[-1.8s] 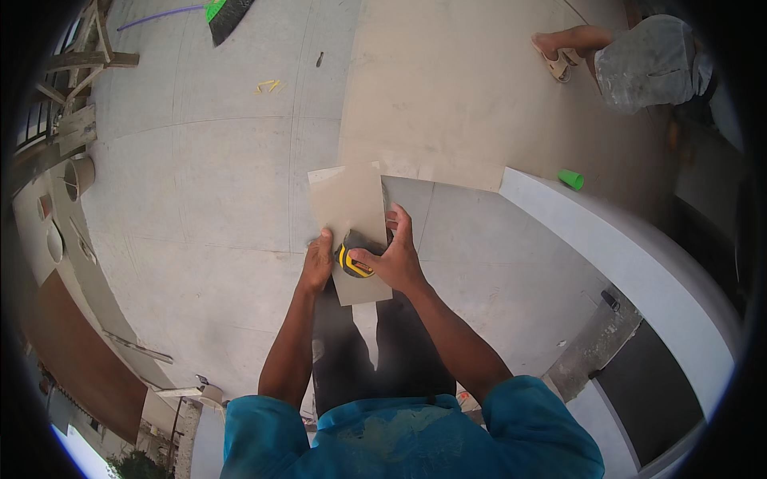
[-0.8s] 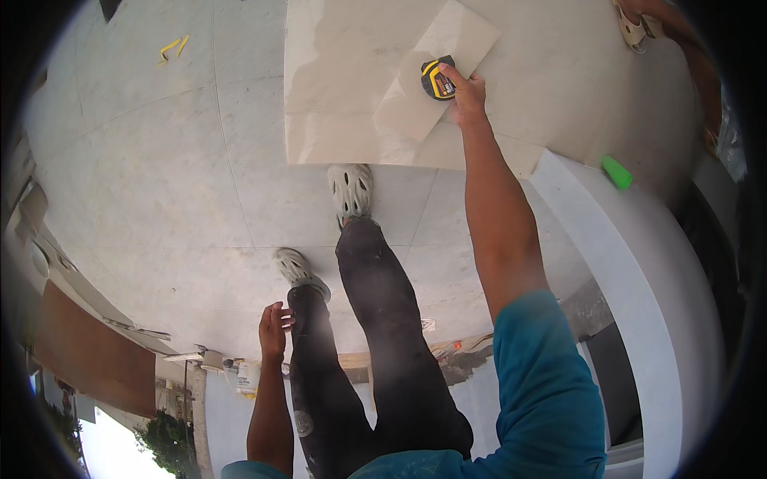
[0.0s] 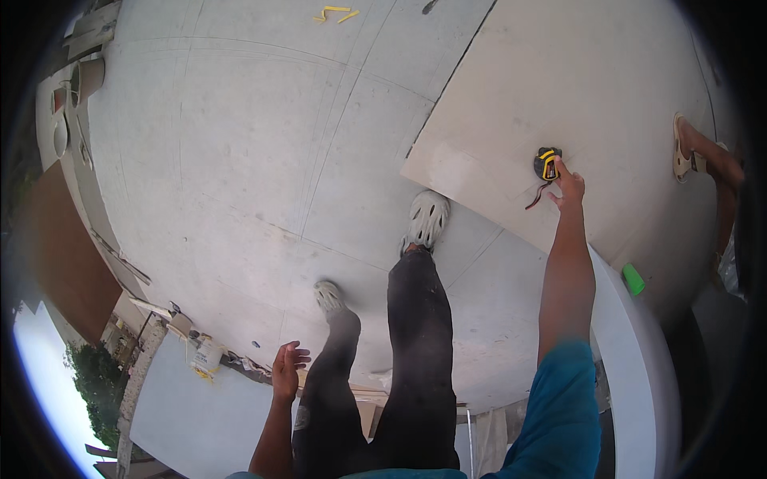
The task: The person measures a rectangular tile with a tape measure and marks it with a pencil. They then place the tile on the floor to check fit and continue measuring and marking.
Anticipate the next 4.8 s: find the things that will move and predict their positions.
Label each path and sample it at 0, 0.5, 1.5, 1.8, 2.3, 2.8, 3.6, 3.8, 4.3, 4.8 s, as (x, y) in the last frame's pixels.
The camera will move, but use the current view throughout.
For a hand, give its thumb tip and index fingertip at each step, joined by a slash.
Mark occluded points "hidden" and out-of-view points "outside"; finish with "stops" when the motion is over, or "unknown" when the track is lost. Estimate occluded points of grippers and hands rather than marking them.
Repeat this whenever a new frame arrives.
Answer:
long wooden plastering float: (84, 144) (84, 144) (84, 144) (84, 144) (84, 144) (85, 144) (74, 140) (69, 121) (78, 103) (103, 52)
left hand: (288, 345)/(299, 345) (237, 360)/(243, 363) (149, 335)/(152, 337) (133, 320)/(136, 322) (117, 296)/(124, 300) (84, 257)/(89, 259) (86, 262)/(90, 263) (88, 261)/(93, 261) (85, 248)/(89, 247) (84, 257)/(88, 257)
right hand: (555, 159)/(572, 174) (431, 292)/(443, 282) (74, 225)/(75, 214) (73, 232)/(74, 224) (71, 194)/(73, 191) (88, 166)/(89, 158) (70, 156)/(69, 150) (68, 146)/(68, 137) (72, 124)/(74, 112) (97, 73)/(100, 63)

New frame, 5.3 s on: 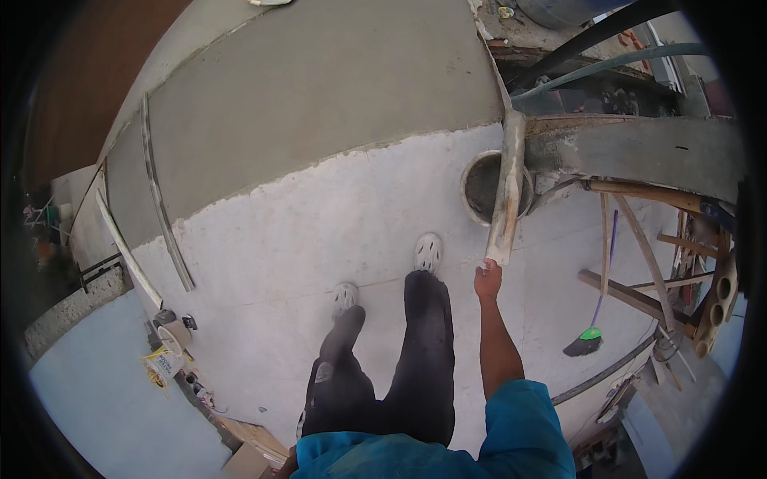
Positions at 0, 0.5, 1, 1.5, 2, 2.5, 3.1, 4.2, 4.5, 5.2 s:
left hand: (302, 426)/(304, 427) (242, 337)/(247, 334) (314, 349)/(315, 340) (323, 396)/(322, 390) (431, 388)/(429, 383) (518, 474)/(517, 466) (506, 463)/(506, 459) outside outside (488, 476)/(487, 473)
right hand: (478, 268)/(485, 259) (412, 391)/(408, 388) (391, 421)/(392, 414) (377, 449)/(377, 438) (395, 455)/(390, 443) (424, 476)/(419, 466) outside/(430, 475) outside/(441, 478) outside outside/(428, 475)

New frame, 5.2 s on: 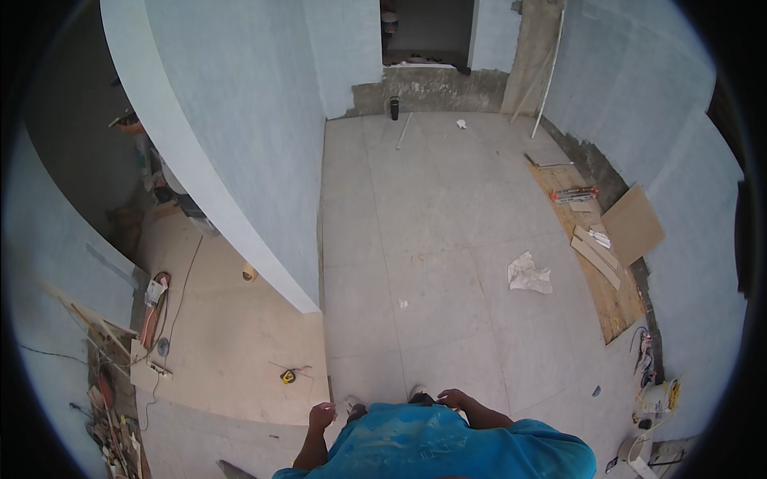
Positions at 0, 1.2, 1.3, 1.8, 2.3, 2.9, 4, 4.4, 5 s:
beige rectangular tile: (288, 376) (288, 376) (288, 376) (288, 376) (297, 384) (313, 390) (359, 391) stops
yellow and black tape measure: (288, 376) (288, 376) (288, 376) (287, 375) (331, 366) (379, 368) (394, 343) (398, 347) (414, 350)
short white pencil: hidden (391, 368) (370, 369) hidden hidden hidden hidden hidden hidden
left hand: (333, 408)/(335, 408) (356, 440)/(359, 445) (352, 441)/(361, 448) (335, 401)/(337, 402) (300, 378)/(290, 392) (305, 371)/(291, 376) (373, 404)/(362, 396) stops
right hand: (435, 402)/(437, 398) (389, 378)/(393, 370) (370, 375)/(368, 367) (296, 378)/(283, 370) (334, 372)/(338, 362) (380, 372)/(385, 363) (389, 355)/(396, 330) (398, 362)/(393, 334) (414, 359)/(404, 339)

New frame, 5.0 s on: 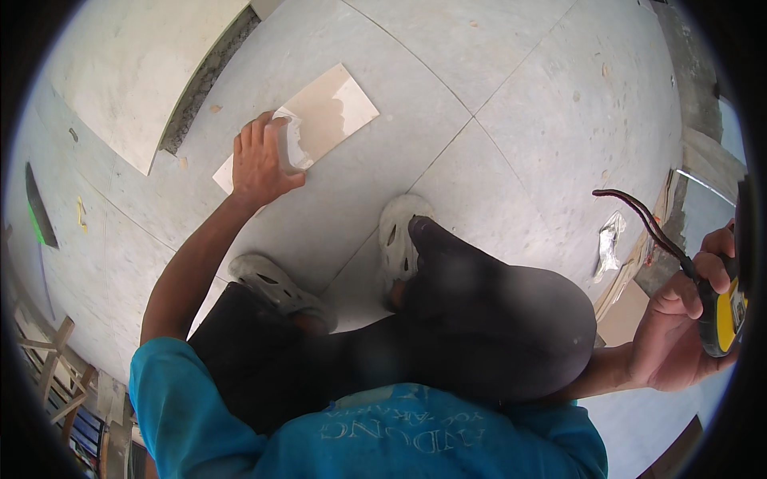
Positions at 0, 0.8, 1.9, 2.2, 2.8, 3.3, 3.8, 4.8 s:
beige rectangular tile: (300, 129) (280, 125) (295, 130) (292, 130) (356, 134) stops
yellow and black tape measure: (721, 305) (707, 306) (705, 292) (700, 282) (702, 248) (454, 197) (296, 260) (213, 213)
left hand: (294, 169)/(284, 118) (247, 159)/(272, 101) (274, 164)/(290, 105) (291, 169)/(295, 106) (263, 129)/(215, 109) (271, 153)/(260, 135) (365, 176)/(362, 155) (266, 125)/(222, 153)

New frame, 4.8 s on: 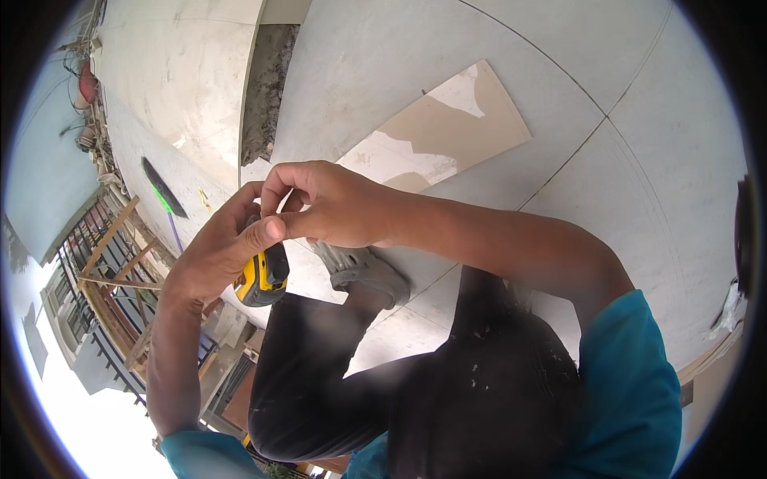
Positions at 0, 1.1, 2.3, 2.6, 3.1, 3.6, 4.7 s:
yellow and black tape measure: (261, 271) (90, 153) (85, 139) (86, 137) (91, 139) (91, 133) (91, 128)
left hand: (272, 214)/(281, 196) (121, 81)/(103, 111) (128, 65)/(103, 104) (129, 64)/(106, 102) (129, 68)/(105, 104) (132, 63)/(110, 101) (131, 69)/(110, 105)
right hand: (258, 232)/(272, 219) (295, 38)/(283, 44) (291, 41)/(277, 48) (291, 39)/(278, 47) stops

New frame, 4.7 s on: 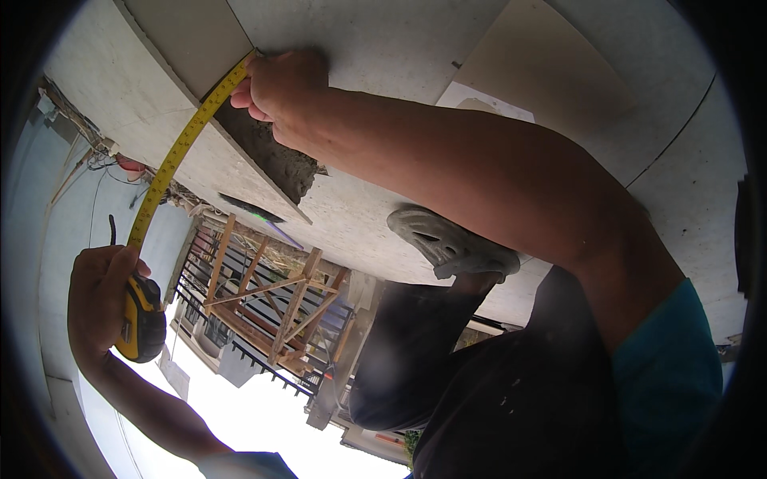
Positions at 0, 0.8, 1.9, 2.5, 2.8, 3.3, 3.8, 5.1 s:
beige rectangular tile: (527, 84) (527, 84) (492, 133) (505, 112) (489, 129) (463, 160) stops
yellow and black tape measure: (140, 319) (229, 351) (347, 342) (364, 276) (370, 258) (379, 226) (371, 203) (375, 195)
left hand: (128, 244)/(139, 276) (217, 303)/(230, 311) (328, 313)/(346, 303) (352, 247)/(372, 251) (356, 230)/(374, 231) (374, 190)/(385, 204) (362, 159)/(382, 162) (356, 146)/(373, 142)
right hand: (254, 60)/(252, 80) (324, 153)/(324, 146) (530, 191)/(485, 208) (467, 74)/(411, 10) (440, 85)/(379, 58) (406, 136)/(378, 133) (396, 102)/(366, 103) (394, 102)/(364, 106)

